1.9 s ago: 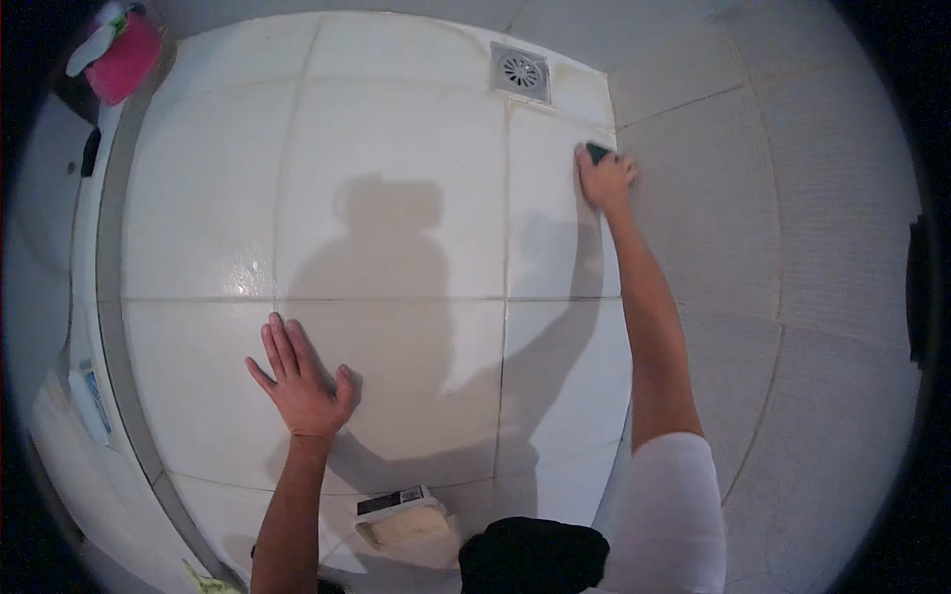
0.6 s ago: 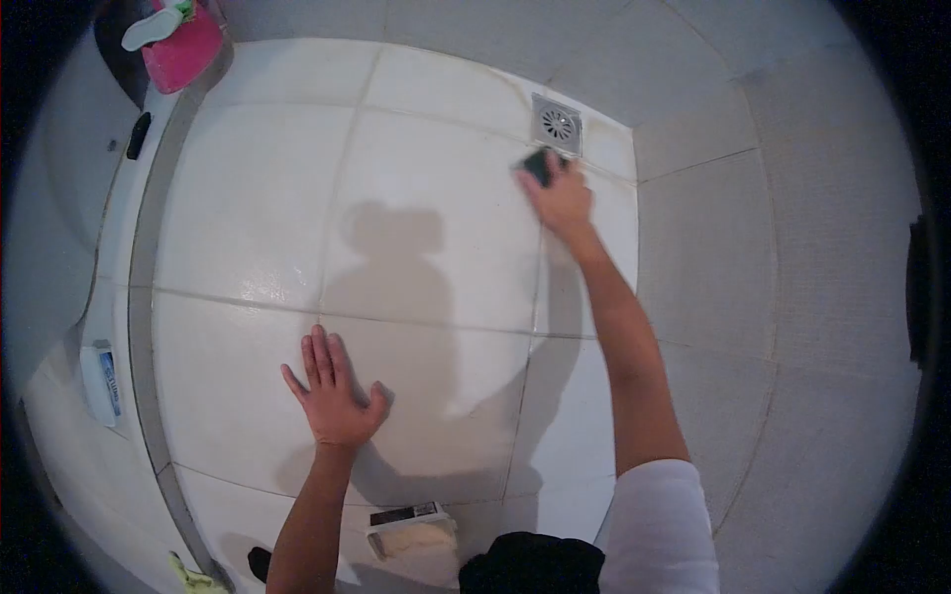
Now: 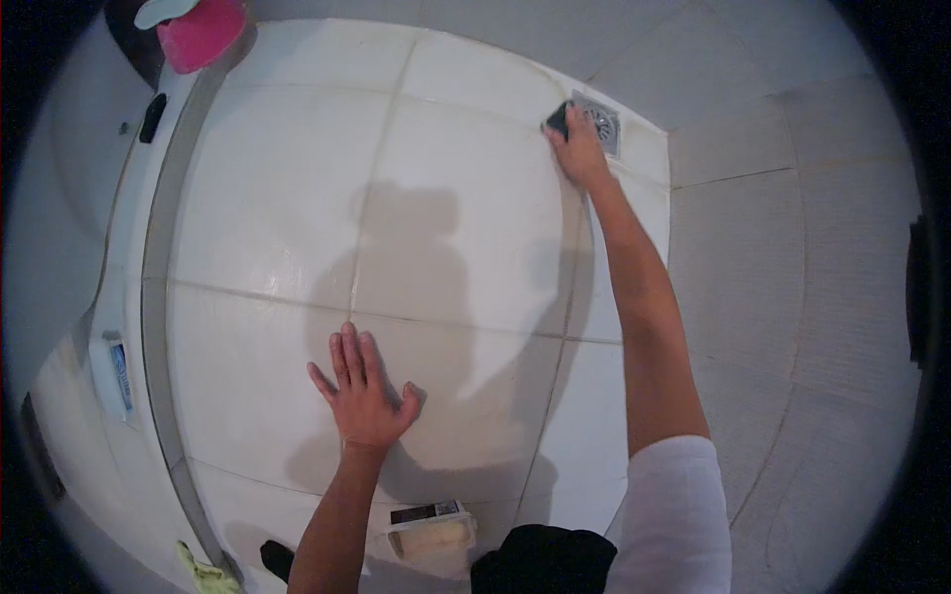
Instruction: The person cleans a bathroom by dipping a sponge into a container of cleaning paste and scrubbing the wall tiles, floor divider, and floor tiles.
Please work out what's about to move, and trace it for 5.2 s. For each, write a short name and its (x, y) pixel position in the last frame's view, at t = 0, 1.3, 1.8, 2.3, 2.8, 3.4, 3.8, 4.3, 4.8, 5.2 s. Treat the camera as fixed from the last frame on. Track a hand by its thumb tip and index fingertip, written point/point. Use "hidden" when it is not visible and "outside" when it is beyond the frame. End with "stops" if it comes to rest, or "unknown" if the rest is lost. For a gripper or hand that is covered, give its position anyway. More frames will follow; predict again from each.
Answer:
dark green sponge: (563, 123) (603, 254) (580, 335) (630, 153) (642, 124) (654, 153) (652, 137) (655, 132) (627, 167) (630, 154)
left hand: (405, 388)/(360, 334) (399, 374)/(368, 326) (463, 286)/(453, 235) (470, 282)/(452, 228) stops
right hand: (545, 127)/(568, 104) (577, 267)/(599, 238) (554, 359)/(562, 325) (610, 157)/(621, 138) (629, 129)/(638, 116) (637, 162)/(650, 145) (633, 136)/(646, 133) (645, 132)/(652, 147) (612, 169)/(625, 155) (611, 151)/(626, 135)

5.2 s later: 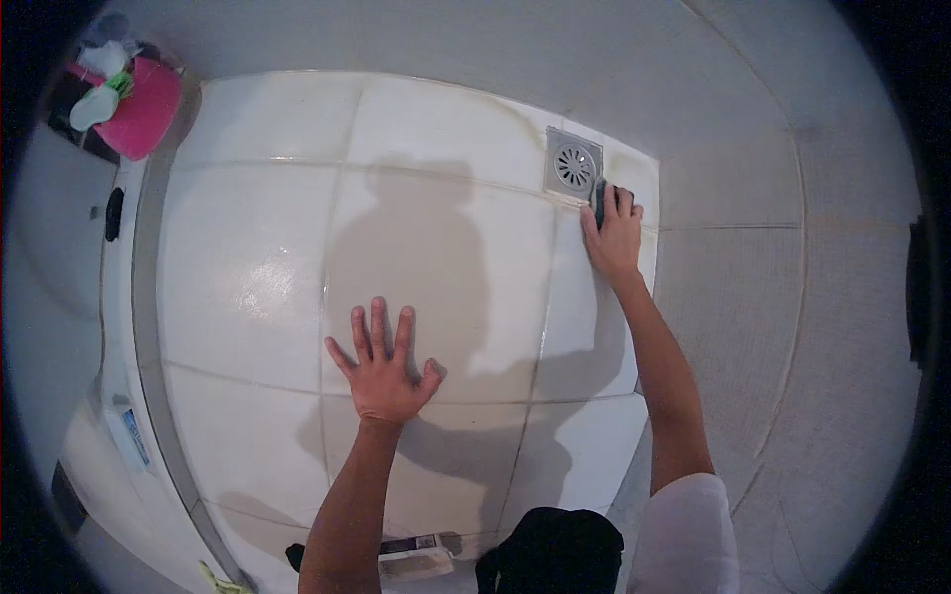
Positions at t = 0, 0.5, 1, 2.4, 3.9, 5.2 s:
dark green sponge: (611, 202) (538, 207) (561, 129) (324, 161) (606, 220) (238, 261)
left hand: (428, 366)/(405, 309) (428, 364)/(404, 310) (427, 366)/(404, 311) (428, 360)/(401, 310) (428, 362)/(404, 310) (407, 380)/(392, 335)
right hand: (588, 200)/(607, 178) (504, 231)/(536, 189) (541, 136)/(555, 123) (311, 195)/(313, 155) (581, 231)/(596, 209) (244, 303)/(232, 266)

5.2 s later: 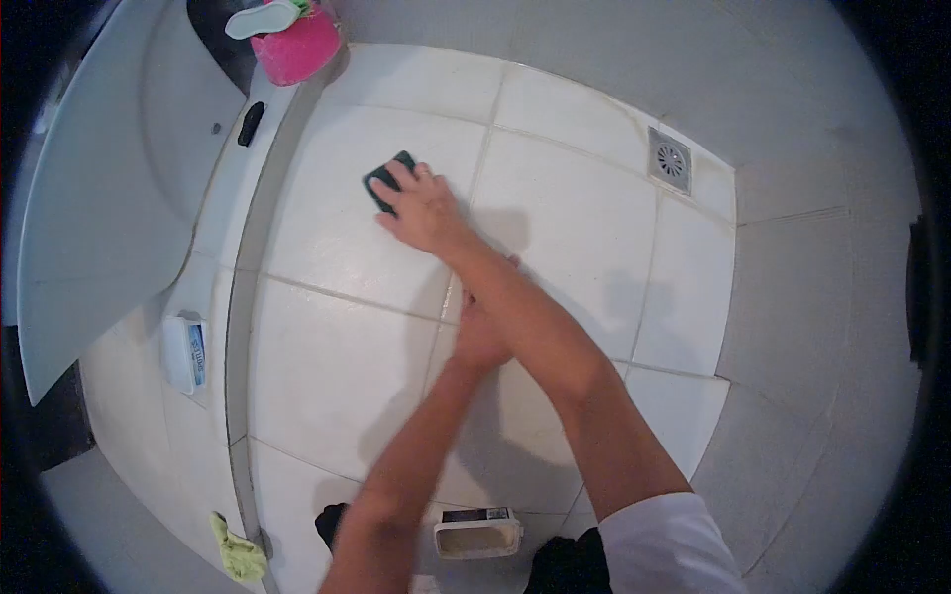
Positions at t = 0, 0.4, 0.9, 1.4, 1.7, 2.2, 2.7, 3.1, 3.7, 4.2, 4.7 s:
dark green sponge: (389, 180) (614, 180) (547, 181) (429, 117) (415, 111) (399, 92) (456, 71) (506, 176) (353, 90) (410, 101) (376, 55)
left hand: (531, 318)/(524, 272) (367, 380)/(342, 288) (361, 373)/(349, 290) (362, 381)/(348, 294) (359, 372)/(350, 290) (362, 370)/(349, 285) unknown
right hand: (385, 220)/(381, 184) (581, 183)/(607, 170) (527, 196)/(540, 172) (410, 140)/(414, 113) (398, 133)/(401, 108) (375, 118)/(394, 83) (419, 85)/(446, 60) (475, 207)/(496, 165) (341, 120)/(343, 86) (396, 129)/(404, 98) (353, 78)/(359, 56)

